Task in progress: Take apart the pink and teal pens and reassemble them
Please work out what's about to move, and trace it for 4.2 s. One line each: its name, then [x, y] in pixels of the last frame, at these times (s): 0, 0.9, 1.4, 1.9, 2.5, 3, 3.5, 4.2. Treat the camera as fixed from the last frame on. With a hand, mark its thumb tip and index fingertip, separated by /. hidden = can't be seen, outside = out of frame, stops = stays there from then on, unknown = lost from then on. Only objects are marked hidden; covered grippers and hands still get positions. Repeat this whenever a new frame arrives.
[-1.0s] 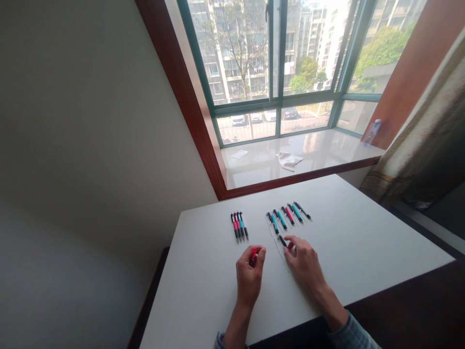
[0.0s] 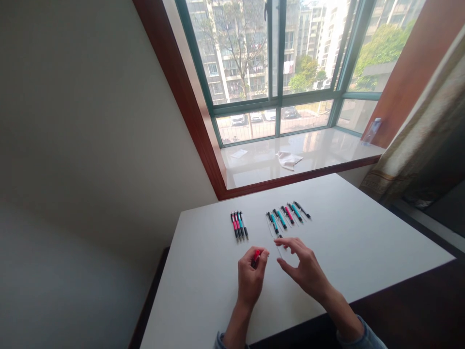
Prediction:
pink pen barrel: [256, 256] [259, 255] [257, 252] [264, 253] [266, 257] [277, 248] [282, 246] [295, 247]
left hand: [268, 251]/[269, 258] [269, 252]/[272, 254] [263, 250]/[270, 249] [266, 251]/[267, 241] [261, 248]/[259, 247] [271, 253]/[269, 249] [275, 255]/[272, 254] [270, 252]/[268, 252]
right hand: [281, 257]/[275, 242] [283, 253]/[272, 241] [285, 246]/[274, 237] [271, 268]/[271, 265] [272, 266]/[273, 263] [288, 244]/[282, 242] [293, 240]/[288, 237] [304, 258]/[295, 249]

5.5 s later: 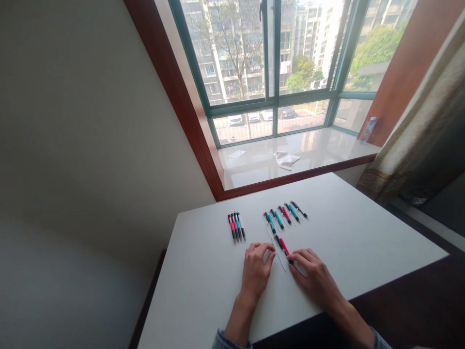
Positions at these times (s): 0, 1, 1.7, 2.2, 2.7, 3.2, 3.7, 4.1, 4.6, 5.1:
white pen barrel with black clip: [240, 222] [240, 222] [240, 222] [240, 222] [240, 222] [240, 222] [241, 220] [246, 220] [247, 219] [260, 240]
black pen grip section: [243, 233] [243, 233] [243, 233] [243, 233] [243, 233] [243, 233] [244, 234] [249, 230] [254, 227] [271, 238]
left hand: [274, 253]/[278, 253] [283, 256]/[284, 258] [261, 244]/[262, 240] [255, 243]/[260, 241] [253, 241]/[256, 238] [238, 228]/[246, 228] [246, 226]/[254, 225] [245, 227]/[255, 228] [249, 224]/[253, 226] [264, 241]/[270, 234]
right hand: [292, 264]/[286, 260] [286, 257]/[284, 254] [281, 245]/[275, 244] [279, 246]/[271, 245] [284, 243]/[279, 242] [289, 239]/[285, 239] [291, 236]/[287, 237] [290, 236]/[286, 236] [290, 236]/[287, 236] [293, 235]/[298, 248]

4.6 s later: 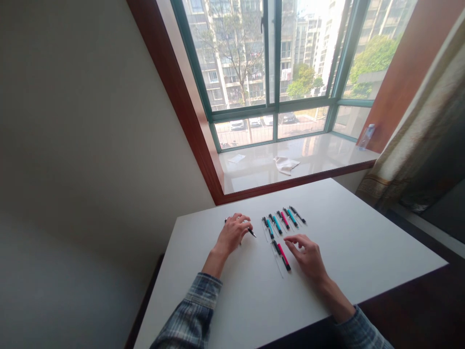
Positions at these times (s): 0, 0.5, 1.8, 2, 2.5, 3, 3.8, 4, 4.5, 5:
white pen barrel with black clip: [244, 224] [256, 245] [258, 253] [258, 253] [258, 254] [256, 255] [253, 252] [253, 252] [255, 258] [255, 258]
black pen grip section: [251, 232] [268, 243] [270, 249] [269, 250] [269, 250] [267, 249] [264, 246] [265, 246] [268, 251] [271, 248]
left hand: [247, 229]/[251, 231] [261, 247]/[267, 240] [266, 255]/[271, 251] [266, 254]/[271, 250] [266, 253]/[271, 250] [263, 252]/[269, 252] [261, 250]/[265, 249] [263, 252]/[264, 251] [269, 257]/[270, 254] [267, 253]/[268, 263]
right hand: [288, 242]/[284, 242] [290, 241]/[295, 254] [276, 246]/[275, 246] [277, 245]/[276, 247] [276, 247]/[275, 250] [290, 235]/[290, 236] [284, 237]/[284, 234] [277, 247]/[286, 249] [268, 247]/[280, 261] [268, 250]/[274, 253]

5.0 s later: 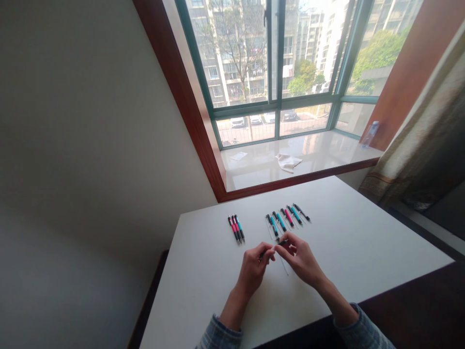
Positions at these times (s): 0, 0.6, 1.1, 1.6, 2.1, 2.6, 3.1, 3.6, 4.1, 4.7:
black pen grip section: [280, 244] [278, 244] [278, 244] [277, 242] [278, 244] [278, 241] [281, 228] [296, 239] stops
left hand: [274, 250]/[275, 259] [274, 250]/[275, 254] [275, 250]/[275, 252] stops
right hand: [276, 246]/[281, 249] [280, 243]/[278, 228] [279, 243]/[281, 226] [280, 243]/[280, 226] [278, 243]/[279, 228] [280, 242]/[279, 227] [281, 232]/[282, 220] [296, 241]/[293, 234] [297, 247]/[295, 238] [295, 246]/[293, 238]

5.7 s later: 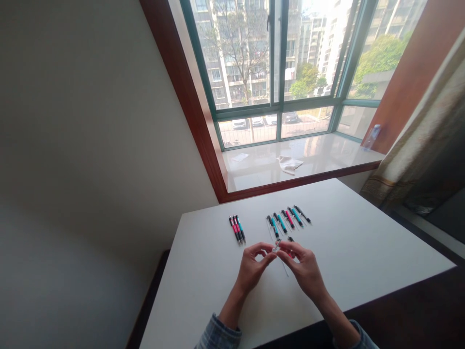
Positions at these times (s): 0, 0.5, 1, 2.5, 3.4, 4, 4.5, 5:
white pen barrel with black clip: [264, 253] [262, 247] hidden [254, 249] [254, 249] [274, 261] [278, 263] [266, 259]
thin ink refill: [276, 249] [293, 235] [277, 260] [296, 256] [295, 256] hidden hidden [296, 258]
left hand: [277, 252]/[277, 251] [267, 243]/[270, 248] unknown
right hand: [279, 251]/[276, 245] [293, 236]/[288, 236] [273, 256]/[270, 257] [299, 262]/[297, 257] [298, 262]/[295, 260] [295, 262]/[292, 256] [291, 261]/[287, 257] [305, 223]/[302, 221]

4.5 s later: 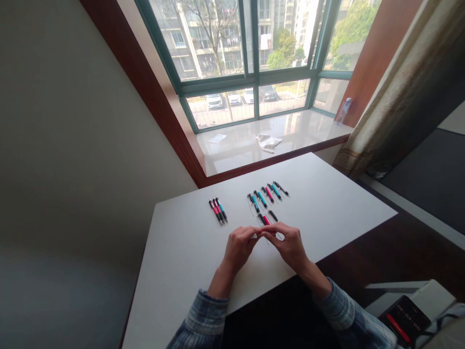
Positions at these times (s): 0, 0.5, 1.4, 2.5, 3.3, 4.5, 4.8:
white pen barrel with black clip: [254, 237] [242, 235] [236, 232] [231, 225] [242, 232] [263, 223] [281, 213]
left hand: [262, 234]/[266, 234] [254, 229]/[256, 227] [247, 223]/[248, 217] [241, 220]/[241, 218] [237, 220]/[236, 219] [255, 231]/[254, 230] [251, 229]/[249, 229]
right hand: [265, 233]/[261, 230] [278, 196]/[277, 195] [267, 212]/[265, 214] [273, 207]/[271, 208] [247, 242]/[249, 240] [273, 222]/[273, 214] [286, 218]/[288, 212]

